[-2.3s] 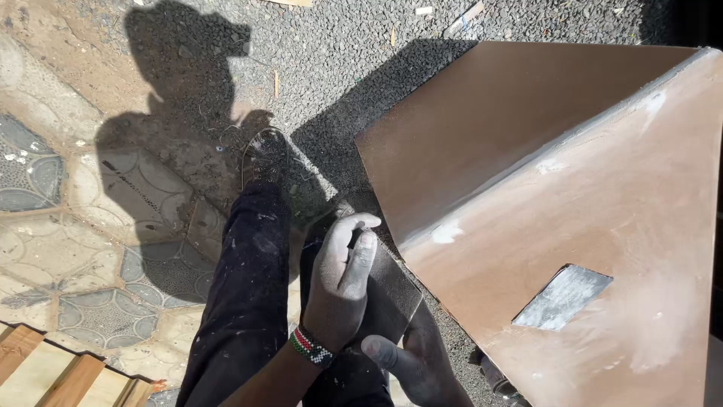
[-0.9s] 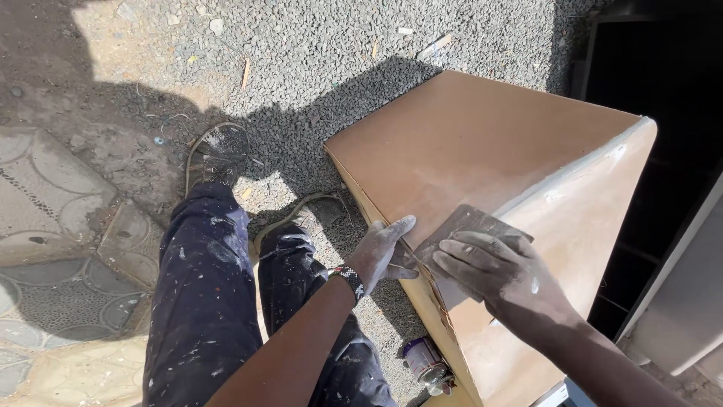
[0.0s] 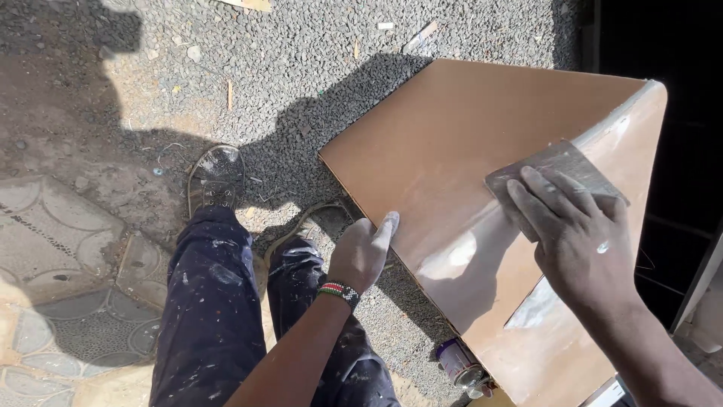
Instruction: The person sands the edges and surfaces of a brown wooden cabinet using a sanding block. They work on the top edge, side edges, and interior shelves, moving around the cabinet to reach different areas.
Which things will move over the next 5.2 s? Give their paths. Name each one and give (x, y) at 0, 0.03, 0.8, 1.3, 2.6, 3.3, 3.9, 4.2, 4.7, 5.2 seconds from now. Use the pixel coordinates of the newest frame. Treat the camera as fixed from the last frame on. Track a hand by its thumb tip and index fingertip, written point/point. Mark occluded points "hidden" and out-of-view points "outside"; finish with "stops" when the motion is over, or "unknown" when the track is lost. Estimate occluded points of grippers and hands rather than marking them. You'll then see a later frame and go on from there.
dark grey folded sandpaper: (554, 187) (571, 183) (480, 252) (535, 238) (460, 200) (443, 217) (372, 219) (359, 283) (532, 303) (498, 233)
left hand: (395, 212)/(371, 242) (392, 214)/(369, 234) (415, 215)/(425, 200) (411, 212)/(422, 198) (462, 185)/(419, 173) (477, 196)/(450, 163) (362, 178)/(335, 149) (337, 244)/(313, 227) (432, 289)/(419, 250) (431, 285)/(424, 240)
right hand: (534, 219)/(500, 194) (542, 208)/(522, 185) (466, 273)/(461, 249) (495, 271)/(489, 243) (606, 187)/(637, 175) (609, 189)/(636, 175) (541, 213)/(563, 182) (398, 404)/(410, 323) (524, 329)/(540, 274) (466, 268)/(458, 225)

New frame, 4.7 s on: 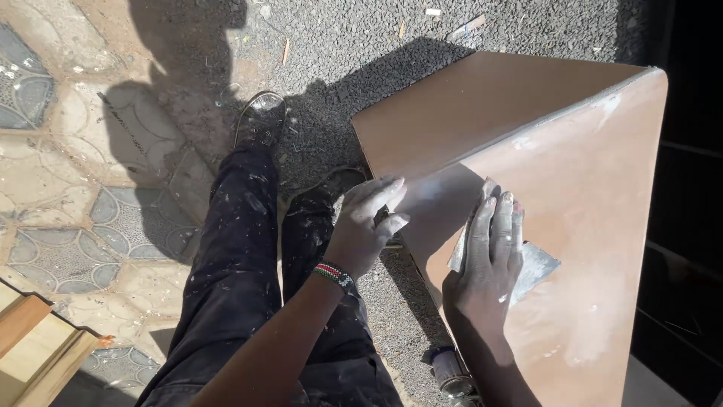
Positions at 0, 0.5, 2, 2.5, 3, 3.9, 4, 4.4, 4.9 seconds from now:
dark grey folded sandpaper: (472, 232) (473, 189) (501, 175) (459, 217) (444, 237) (442, 219) (486, 211) (458, 212) (468, 211)
left hand: (400, 218)/(397, 183) (400, 215)/(405, 179) (397, 203)/(409, 182) (423, 196)/(423, 165) (414, 203)/(425, 168) (407, 158)/(372, 162) (406, 156)/(377, 169) (392, 163)/(388, 178) (389, 168)/(387, 182)
right hand: (462, 255)/(483, 206) (442, 219)/(438, 175) (457, 227)/(458, 166) (436, 211)/(520, 213) (443, 229)/(479, 239) (431, 195)/(478, 193) (454, 182)/(502, 184) (443, 182)/(489, 185) (439, 185)/(486, 184)

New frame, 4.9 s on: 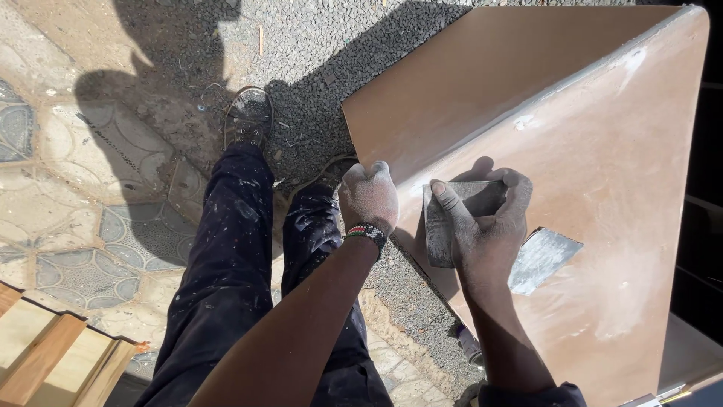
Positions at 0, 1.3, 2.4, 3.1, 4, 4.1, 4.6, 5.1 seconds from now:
dark grey folded sandpaper: (463, 215) (453, 174) (447, 213) (438, 223) (443, 226) (474, 207) (459, 172) (460, 195)
right hand: (428, 189)/(481, 181) (418, 168)/(451, 125) (420, 200)/(455, 186) (416, 192)/(454, 186) (424, 192)/(463, 181) (434, 182)/(474, 164) (424, 173)/(452, 144) (426, 187)/(454, 157)

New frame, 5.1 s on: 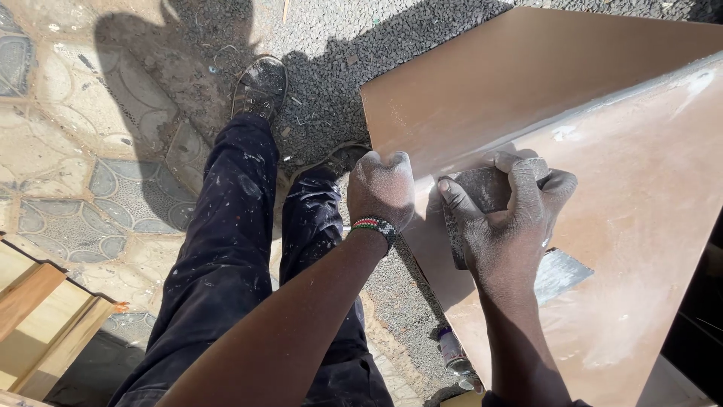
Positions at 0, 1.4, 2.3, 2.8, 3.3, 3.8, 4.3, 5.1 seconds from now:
dark grey folded sandpaper: (480, 201) (646, 229) (572, 177) (453, 208) (707, 151) (496, 115) (517, 163) (588, 80)
left hand: (392, 159)/(391, 182) (394, 194)/(412, 165) (384, 212)/(401, 170) (355, 166)/(383, 162) (395, 146)/(403, 121) (517, 171)/(502, 49) (488, 192)/(558, 110) (581, 105)/(594, 82)
right hand: (445, 187)/(481, 159) (637, 231)/(662, 211) (479, 195)/(475, 158) (439, 228)/(407, 197) (659, 191)/(701, 117) (706, 163)/outside outside outside

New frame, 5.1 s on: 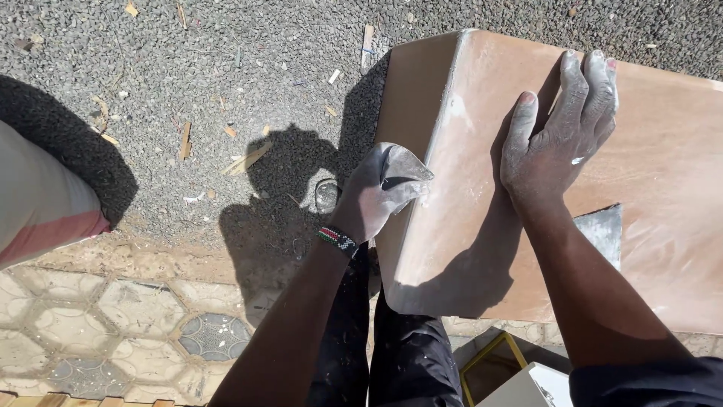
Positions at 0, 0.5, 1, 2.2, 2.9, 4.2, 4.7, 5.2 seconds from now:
dark grey folded sandpaper: (403, 167) (428, 163) (390, 192) (420, 201) (421, 167) (400, 230) (408, 206) (414, 159)
left hand: (415, 181)/(409, 162) (441, 177)/(427, 159) (414, 192)/(399, 182) (423, 204)/(421, 160) (431, 164)/(433, 126) (381, 211)/(383, 225) (394, 187)/(385, 191) (415, 138)/(402, 155)
right hand: (532, 96)/(571, 55) (536, 107)/(573, 66) (535, 105)/(572, 66) (529, 103)/(566, 64) (520, 112)/(557, 74) (462, 170)/(502, 129) (459, 170)/(498, 129) (466, 167)/(508, 128)

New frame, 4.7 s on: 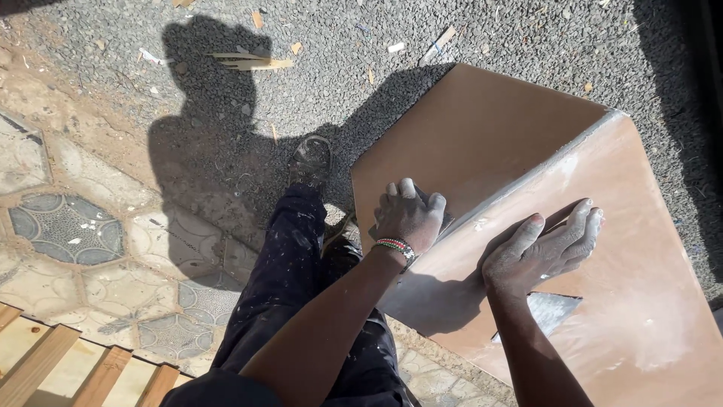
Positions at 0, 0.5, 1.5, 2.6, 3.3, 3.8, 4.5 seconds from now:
dark grey folded sandpaper: (429, 215) (468, 179) (382, 237) (397, 232) (511, 170) (450, 207) (517, 215)
left hand: (433, 192)/(409, 188) (490, 162)/(453, 167) (410, 222)/(381, 212) (418, 207)/(394, 205) (514, 140)/(487, 135) (467, 172)/(446, 162) (511, 155)/(485, 153)
right hand: (543, 219)/(586, 204) (546, 219)/(588, 206) (534, 212)/(584, 197) (588, 169)/(626, 157) (603, 160)/(639, 143) (591, 161)/(631, 144) (602, 166)/(631, 152)

